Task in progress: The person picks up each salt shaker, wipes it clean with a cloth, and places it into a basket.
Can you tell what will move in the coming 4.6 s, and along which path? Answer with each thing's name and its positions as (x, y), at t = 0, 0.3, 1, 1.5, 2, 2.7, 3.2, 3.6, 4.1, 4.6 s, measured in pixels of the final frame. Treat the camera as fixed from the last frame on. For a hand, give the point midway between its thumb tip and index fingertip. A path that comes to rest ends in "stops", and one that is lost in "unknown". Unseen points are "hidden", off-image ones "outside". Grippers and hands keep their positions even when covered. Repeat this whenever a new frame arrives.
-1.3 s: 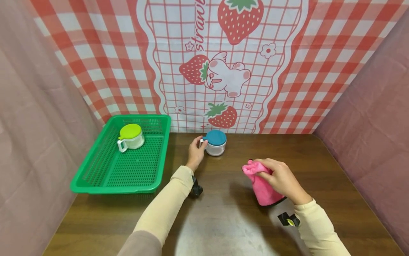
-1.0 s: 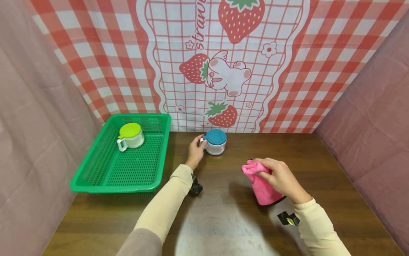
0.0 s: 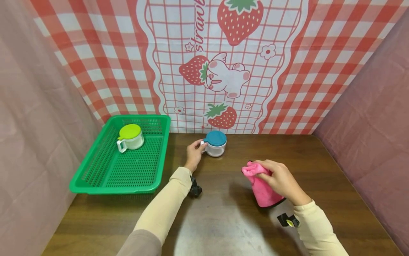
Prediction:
clear salt shaker with blue lid: (215, 144) (215, 144) (214, 146) (214, 147) (217, 148) (220, 150) (224, 152) stops
pink cloth: (263, 186) (263, 187) (264, 187) (262, 186) (260, 184) (255, 179) (253, 177) (251, 175) (245, 173) (240, 175)
left hand: (210, 141) (210, 141) (209, 142) (208, 144) (211, 145) (213, 146) (216, 148) (215, 148) (218, 150) (219, 150)
right hand: (258, 169) (258, 169) (259, 168) (258, 167) (257, 165) (254, 162) (252, 159) (252, 157) (247, 155) (243, 157)

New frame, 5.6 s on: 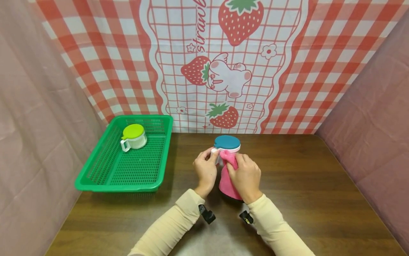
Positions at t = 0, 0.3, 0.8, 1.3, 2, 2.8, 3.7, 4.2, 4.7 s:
pink cloth: (227, 177) (226, 181) (229, 183) (233, 182) (237, 177) (236, 178) (245, 175) (239, 177) (228, 179)
right hand: (235, 159) (233, 162) (234, 164) (239, 162) (241, 157) (241, 156) (250, 153) (243, 156) (236, 160)

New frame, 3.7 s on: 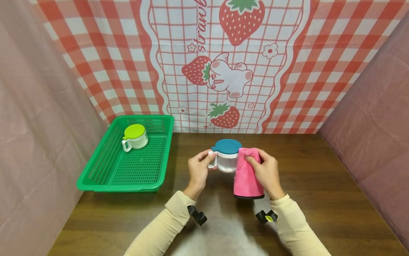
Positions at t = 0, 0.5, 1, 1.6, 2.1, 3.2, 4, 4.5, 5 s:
pink cloth: (246, 175) (240, 177) (229, 179) (226, 185) (231, 185) (231, 180) (237, 180) (243, 178) (248, 179)
right hand: (251, 153) (244, 156) (237, 160) (233, 167) (236, 165) (237, 158) (243, 157) (247, 156) (249, 156)

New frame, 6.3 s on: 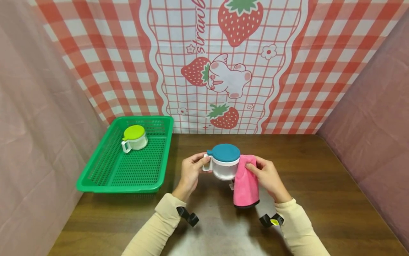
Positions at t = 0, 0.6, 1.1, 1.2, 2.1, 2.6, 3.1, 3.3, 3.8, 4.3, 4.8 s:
clear salt shaker with blue lid: (225, 161) (227, 160) (226, 162) (227, 162) (226, 162) (227, 167) (223, 165) (221, 161) (220, 160) (222, 161) (224, 170)

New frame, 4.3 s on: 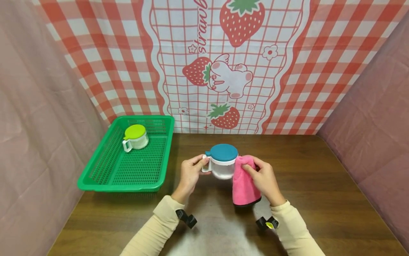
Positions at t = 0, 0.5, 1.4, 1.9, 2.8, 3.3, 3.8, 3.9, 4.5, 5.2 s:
clear salt shaker with blue lid: (223, 161) (224, 169) (226, 172) (225, 170) (222, 167) (225, 171) (229, 179) (229, 178) (225, 169) (228, 181)
pink cloth: (244, 182) (250, 182) (250, 183) (248, 182) (246, 184) (249, 183) (254, 184) (254, 183) (249, 182) (252, 185)
left hand: (212, 156) (214, 161) (215, 162) (214, 160) (212, 158) (215, 161) (219, 166) (219, 165) (214, 159) (219, 167)

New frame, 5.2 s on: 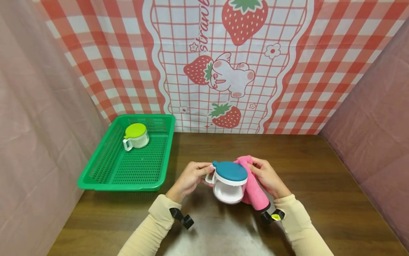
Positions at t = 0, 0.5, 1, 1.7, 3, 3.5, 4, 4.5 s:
clear salt shaker with blue lid: (229, 181) (234, 187) (235, 187) (232, 182) (224, 168) stops
pink cloth: (253, 186) (255, 190) (256, 195) (253, 191) (247, 182) stops
left hand: (220, 167) (224, 170) (226, 169) (222, 167) (213, 159) stops
right hand: (243, 162) (238, 163) (234, 168) (244, 164) (248, 161) stops

